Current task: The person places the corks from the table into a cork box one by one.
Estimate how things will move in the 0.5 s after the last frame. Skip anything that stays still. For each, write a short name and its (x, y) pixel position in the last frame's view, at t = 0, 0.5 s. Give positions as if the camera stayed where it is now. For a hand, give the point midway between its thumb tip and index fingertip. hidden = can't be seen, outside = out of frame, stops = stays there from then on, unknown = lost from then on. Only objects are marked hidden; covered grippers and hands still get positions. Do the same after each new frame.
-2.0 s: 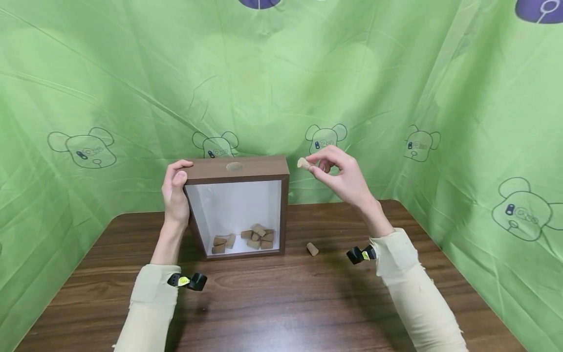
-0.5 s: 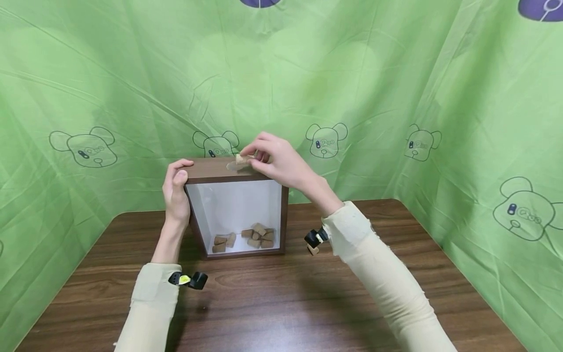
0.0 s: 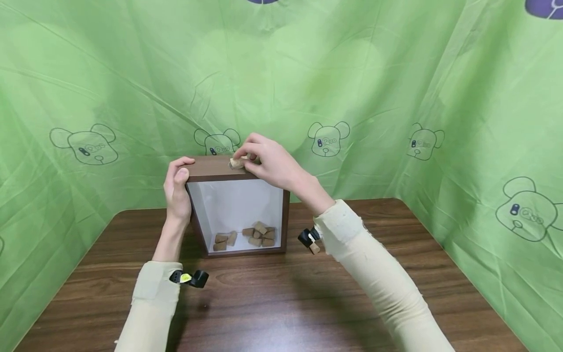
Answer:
light tan cork: (236, 163) (239, 235)

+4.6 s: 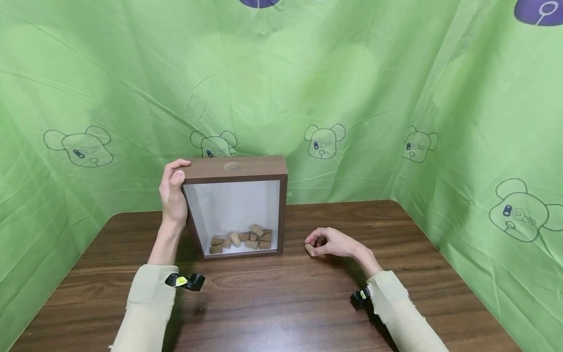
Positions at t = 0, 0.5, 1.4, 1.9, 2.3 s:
tan cork: (310, 249) (310, 239) (307, 205) (302, 181) (296, 166)
right hand: (308, 251) (308, 240) (306, 205) (303, 181) (297, 166)

